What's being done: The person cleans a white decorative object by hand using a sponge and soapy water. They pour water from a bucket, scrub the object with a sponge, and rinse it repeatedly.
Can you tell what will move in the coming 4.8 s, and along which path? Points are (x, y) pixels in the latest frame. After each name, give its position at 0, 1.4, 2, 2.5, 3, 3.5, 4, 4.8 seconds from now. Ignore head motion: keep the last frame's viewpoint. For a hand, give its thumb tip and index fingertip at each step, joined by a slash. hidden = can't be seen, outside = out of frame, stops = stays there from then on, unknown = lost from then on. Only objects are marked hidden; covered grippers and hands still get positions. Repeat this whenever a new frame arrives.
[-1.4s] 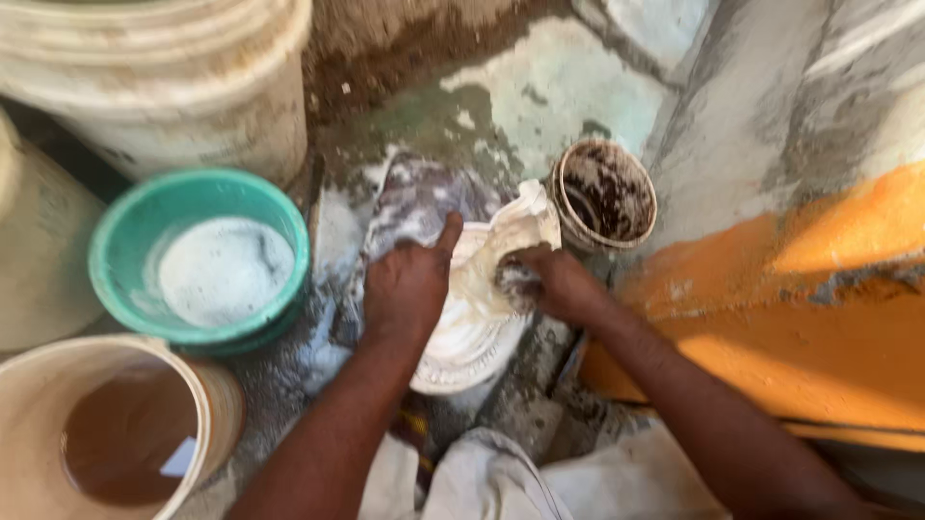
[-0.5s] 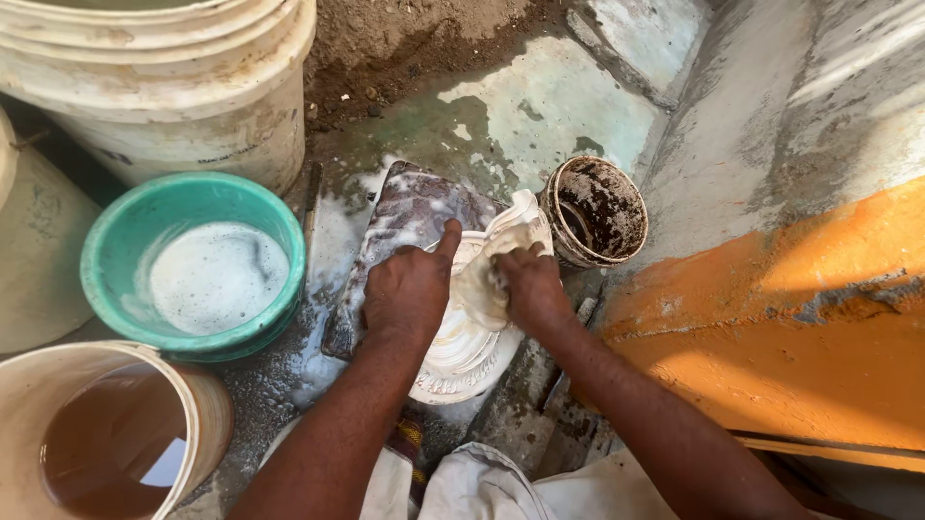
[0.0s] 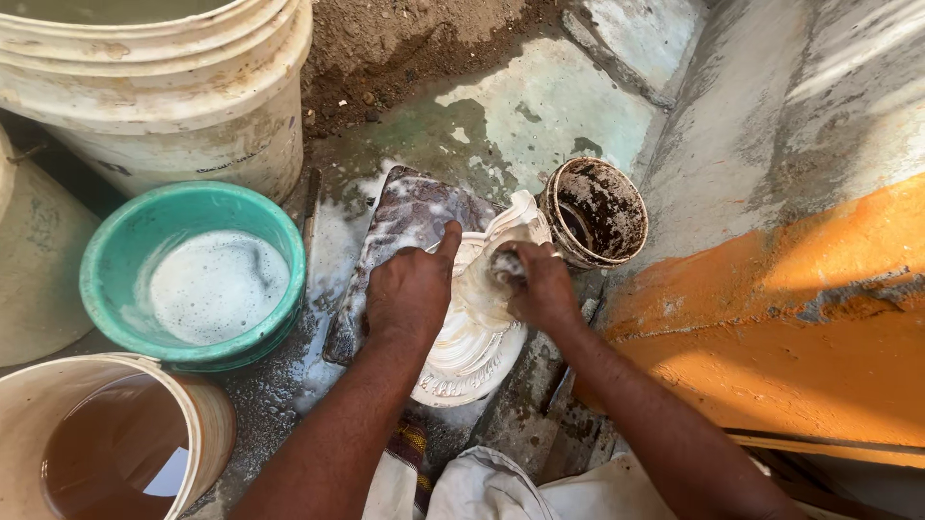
white decorative deity face mold: (474, 306) (472, 310) (475, 304) (476, 299) (463, 295) (460, 269) (464, 244) (498, 242)
soapy grey scrubbing sponge: (506, 267) (504, 294) (497, 285) (512, 274) (571, 303) (554, 303) (524, 322) (462, 276)
left hand: (423, 272)/(449, 223) (421, 267)/(450, 218) (418, 274)/(450, 221) (418, 266)/(447, 220) (432, 254)/(480, 195) (401, 330)/(345, 313) (410, 214)/(396, 191) (548, 184)/(550, 128)
right hand: (517, 276)/(509, 243) (511, 296)/(503, 264) (508, 296)/(503, 260) (526, 284)/(510, 258) (554, 319)/(565, 287) (544, 317)/(547, 289) (519, 329)/(520, 299) (450, 306)/(476, 268)

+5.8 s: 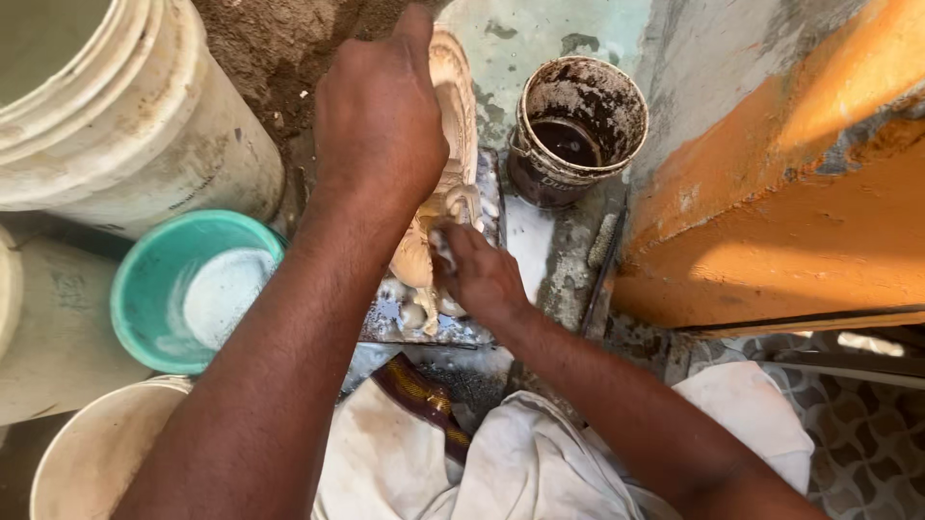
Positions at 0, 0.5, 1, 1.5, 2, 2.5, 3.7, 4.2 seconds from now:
white decorative deity face mold: (445, 188) (448, 206) (453, 213) (439, 217) (456, 184) (444, 200) (441, 190) (436, 194)
soapy grey scrubbing sponge: (442, 251) (458, 271) (451, 257) (435, 286) (445, 244) (438, 244) (444, 262) (425, 255)
left hand: (443, 91)/(425, 18) (445, 114)/(438, 54) (408, 148)/(426, 51) (393, 156)/(407, 66) (434, 104)/(434, 56) (397, 172)/(397, 69) (398, 166)/(390, 53) (386, 178)/(386, 70)
right hand: (444, 263)/(457, 236) (437, 267)/(446, 241) (445, 275)/(450, 238) (438, 277)/(443, 252) (441, 270)/(438, 244) (436, 264)/(445, 241) (429, 268)/(437, 243) (421, 265)/(431, 243)

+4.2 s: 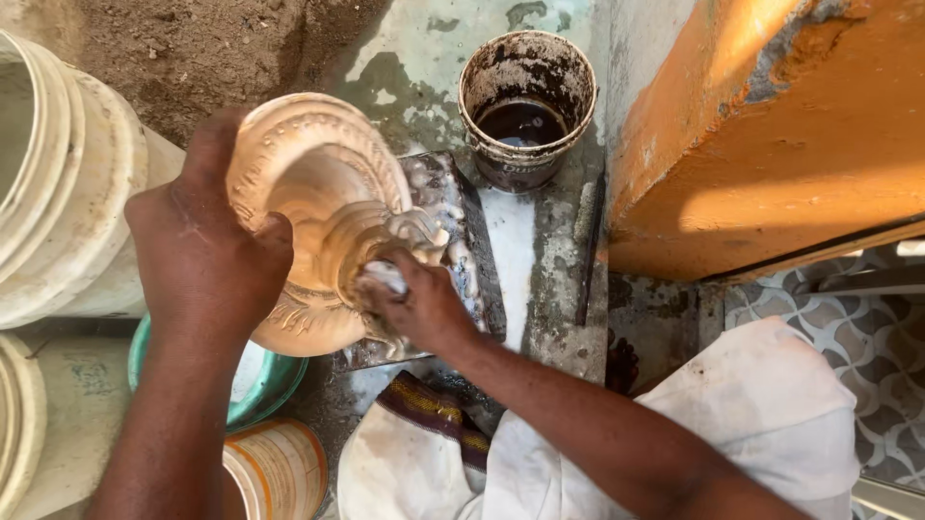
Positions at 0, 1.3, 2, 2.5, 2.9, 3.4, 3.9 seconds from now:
white decorative deity face mold: (340, 228) (354, 187) (380, 211) (367, 202) (356, 201) (346, 236) (373, 213)
soapy grey scrubbing sponge: (380, 280) (383, 228) (395, 255) (400, 263) (383, 244) (417, 290) (405, 271)
left hand: (286, 225)/(245, 126) (314, 105)/(290, 83) (308, 96)/(323, 75) (302, 125)/(312, 104) (290, 133)/(293, 107) (291, 148)/(268, 85) (319, 145)/(314, 111)
right hand: (377, 291)/(384, 267) (397, 269)/(393, 238) (391, 258)/(385, 222) (387, 257)/(388, 230) (389, 267)/(392, 237) (415, 281)/(422, 253) (402, 284)/(411, 257)

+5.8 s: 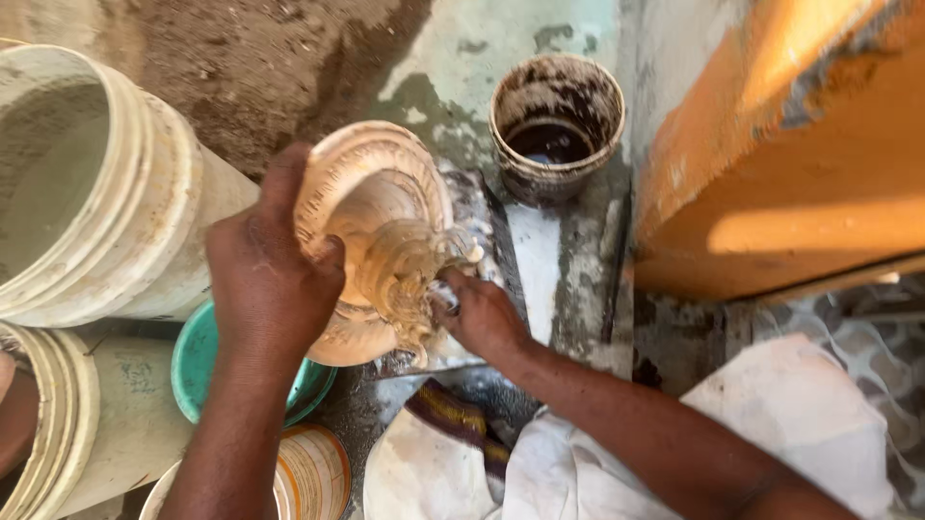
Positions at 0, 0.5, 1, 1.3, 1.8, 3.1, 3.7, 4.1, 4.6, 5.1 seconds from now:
white decorative deity face mold: (383, 248) (380, 251) (372, 254) (372, 276) (355, 318) (455, 331) (421, 310) (428, 321) (420, 327) (420, 327)
soapy grey scrubbing sponge: (442, 295) (444, 292) (458, 300) (551, 305) (533, 355) (533, 355) (533, 355) (537, 344) (563, 326) (430, 365)
left hand: (337, 238)/(303, 145) (341, 235)/(308, 143) (314, 243)/(274, 150) (294, 258)/(258, 171) (244, 272)/(192, 172) (329, 351)/(324, 320) (363, 364)/(338, 355) (384, 370)/(339, 340) (366, 425)/(314, 392) outside
right hand: (414, 305)/(417, 280) (405, 314)/(416, 291) (435, 319)/(441, 290) (539, 317)/(551, 288) (548, 279)/(525, 253) (576, 298)/(569, 276) (542, 251)/(541, 235) (557, 374)/(528, 306) (583, 325)/(573, 287) (501, 311)/(509, 228)

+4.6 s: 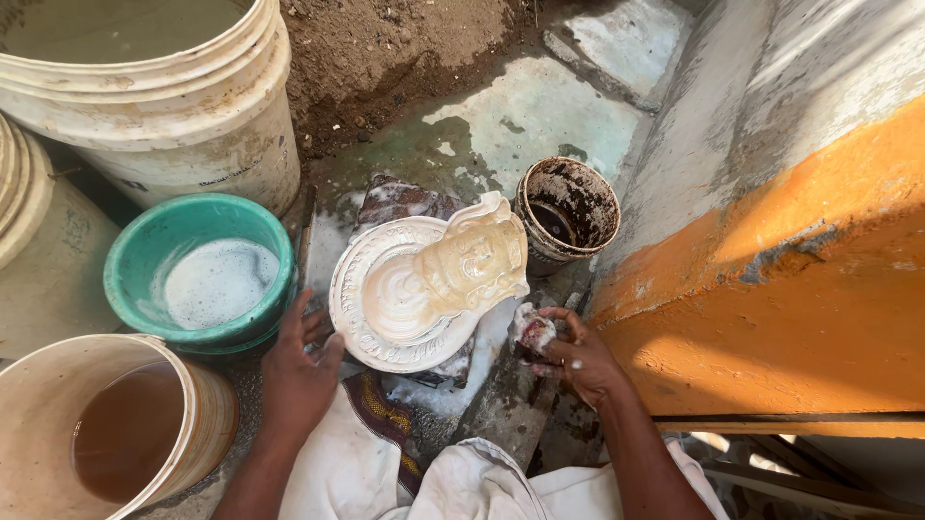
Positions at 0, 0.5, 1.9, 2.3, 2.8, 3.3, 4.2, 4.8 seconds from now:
soapy grey scrubbing sponge: (535, 334) (491, 263) hidden hidden hidden (278, 294) (246, 305) (220, 313)
left hand: (338, 341)/(303, 294) outside (224, 506)/(179, 500) (243, 508)/(200, 495) (249, 507)/(201, 497) (223, 503)/(175, 494) (233, 518)/(188, 505) (228, 519)/(182, 510)
right hand: (543, 347)/(546, 315) (520, 277)/(549, 223) (280, 290)/(265, 273) (282, 311)/(283, 300) (263, 311)/(262, 299) (285, 299)/(283, 289) (303, 292)/(295, 280) (264, 311)/(251, 294)

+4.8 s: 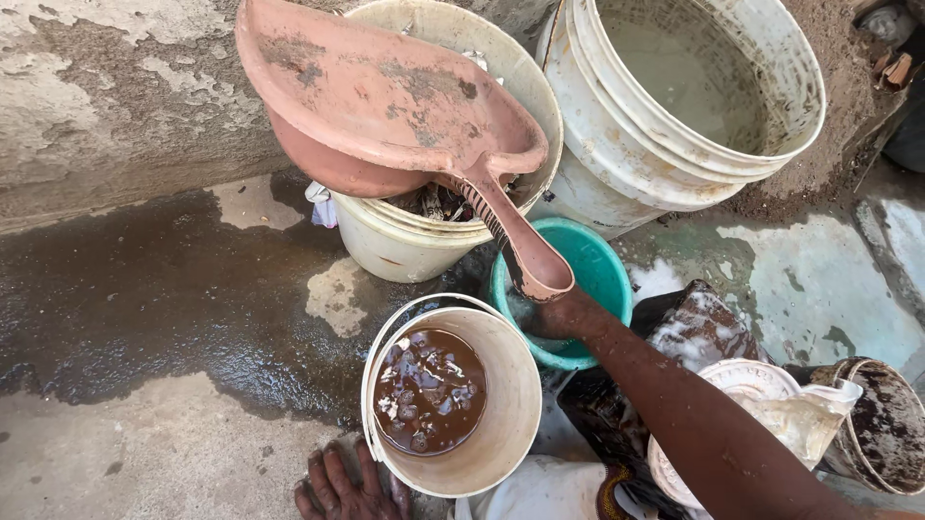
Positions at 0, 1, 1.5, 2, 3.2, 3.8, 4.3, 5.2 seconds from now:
white decorative deity face mold: (752, 426) (752, 426) (752, 426) (752, 426) (725, 417) (850, 411) (822, 401) (896, 410)
soapy grey scrubbing sponge: (529, 312) (591, 309) (636, 306) (823, 432) (752, 440) (802, 430) (717, 424) (726, 424)
left hand: (393, 476)/(355, 439) (395, 479)/(358, 436) (383, 457)/(345, 426) unknown
right hand: (520, 315)/(513, 291) (556, 296)/(551, 274) (653, 309)/(635, 272) (837, 438)/(831, 406) (740, 450)/(762, 431) (779, 455)/(822, 417) (718, 429)/(709, 416) (718, 419)/(735, 407)

